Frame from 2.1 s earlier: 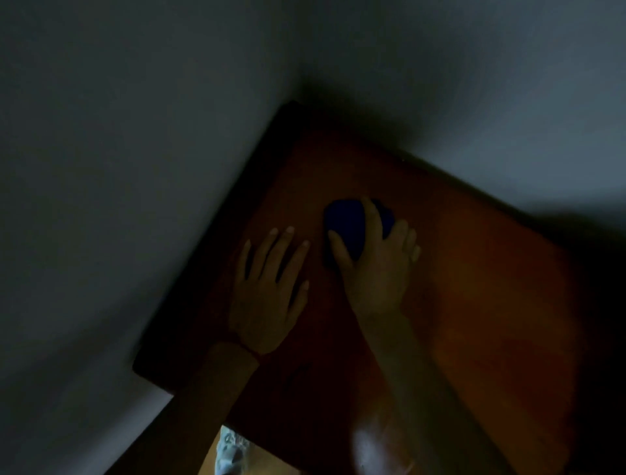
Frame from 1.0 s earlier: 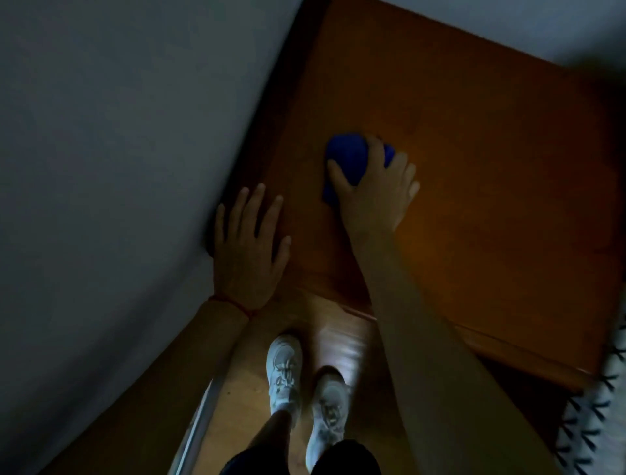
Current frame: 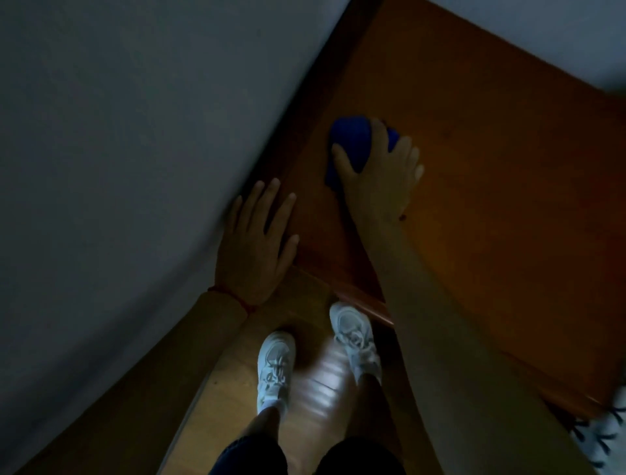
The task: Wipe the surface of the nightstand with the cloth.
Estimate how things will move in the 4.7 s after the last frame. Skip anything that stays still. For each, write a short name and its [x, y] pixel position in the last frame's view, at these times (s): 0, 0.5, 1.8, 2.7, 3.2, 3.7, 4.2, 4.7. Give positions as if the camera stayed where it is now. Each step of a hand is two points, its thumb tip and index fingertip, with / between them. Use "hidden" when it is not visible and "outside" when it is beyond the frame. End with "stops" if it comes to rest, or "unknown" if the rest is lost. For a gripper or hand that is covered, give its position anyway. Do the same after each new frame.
blue cloth: [356, 146] [360, 121] [382, 34] [330, 131] [306, 156] [291, 224] [275, 229] [315, 273]
left hand: [293, 226]/[288, 187] [343, 197]/[322, 165] [383, 150]/[353, 127] [357, 211]/[321, 191] [303, 249]/[264, 238] [277, 296]/[241, 288] [280, 317]/[241, 303] [265, 385]/[220, 366]
right hand: [335, 145]/[372, 118] [343, 127]/[365, 91] [366, 45]/[377, 0] [318, 142]/[317, 100] [291, 166]/[293, 119] [278, 243]/[281, 195] [265, 246]/[270, 194] [315, 300]/[288, 244]

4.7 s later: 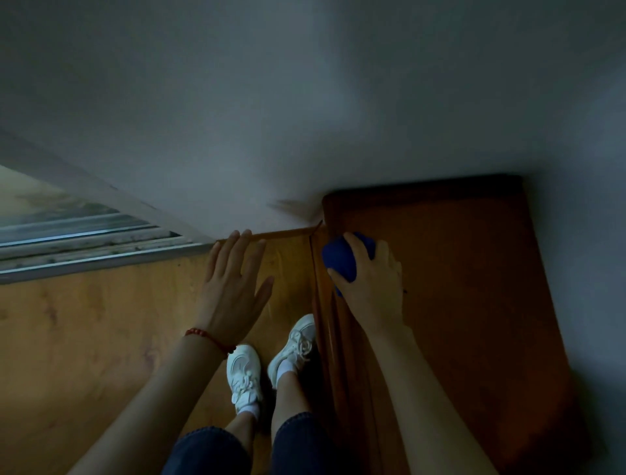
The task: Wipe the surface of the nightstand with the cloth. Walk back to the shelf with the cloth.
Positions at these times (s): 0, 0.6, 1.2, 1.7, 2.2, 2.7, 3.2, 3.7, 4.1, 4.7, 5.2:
blue cloth: [344, 259] [295, 334] [101, 404] outside hidden hidden hidden hidden hidden hidden hidden
left hand: [271, 273]/[257, 244] [124, 400]/[126, 340] outside unknown
right hand: [330, 269]/[349, 233] [268, 359]/[294, 269] [78, 467]/[46, 319] unknown

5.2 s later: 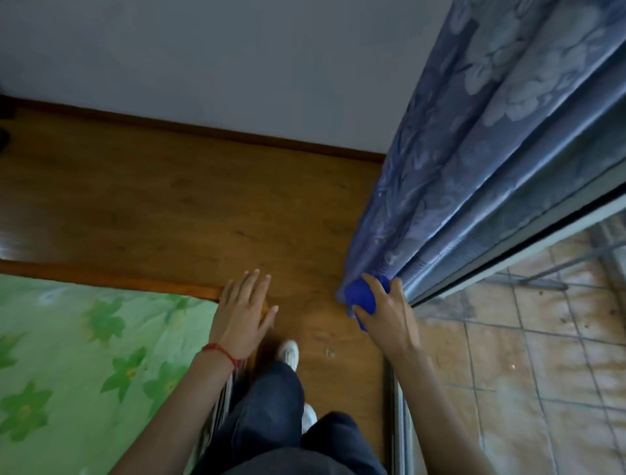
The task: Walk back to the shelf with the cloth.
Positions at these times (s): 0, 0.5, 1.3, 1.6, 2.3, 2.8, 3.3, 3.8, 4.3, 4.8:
blue cloth: [363, 296] [333, 168] [337, 73] [312, 64] [176, 64] [86, 60] outside outside outside outside
left hand: [274, 303]/[263, 286] [263, 171]/[252, 178] [274, 87]/[261, 100] [259, 77]/[247, 96] [142, 111]/[129, 129] [55, 108]/[51, 131] outside outside outside outside
right hand: [357, 306]/[364, 275] [327, 171]/[334, 149] [331, 75]/[335, 59] [308, 66]/[307, 50] [175, 69]/[161, 55] [85, 64]/[68, 51] outside outside outside outside

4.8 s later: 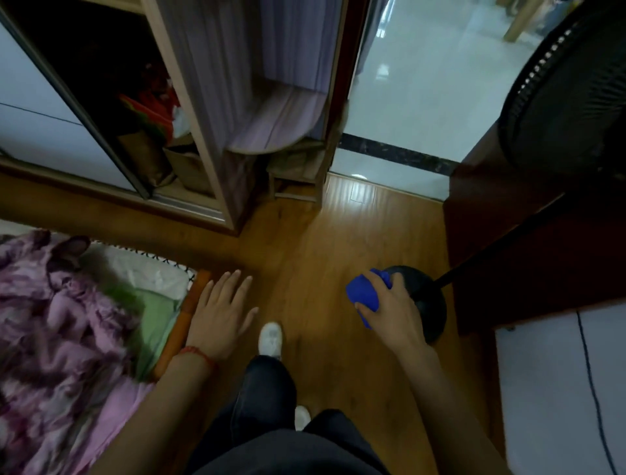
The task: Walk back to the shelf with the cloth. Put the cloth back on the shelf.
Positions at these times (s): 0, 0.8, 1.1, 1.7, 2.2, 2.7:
blue cloth: [366, 292] [323, 118] [306, 92] [270, 105] [247, 130] [242, 138]
left hand: [256, 306]/[242, 291] [253, 131]/[238, 137] [249, 110]/[236, 132] [244, 138]/[227, 146] [228, 137]/[214, 152] [224, 150]/[211, 164]
right hand: [357, 296]/[367, 263] [318, 120]/[323, 105] [304, 96]/[298, 82] [270, 110]/[261, 99] [244, 130]/[240, 121] [240, 137]/[236, 130]

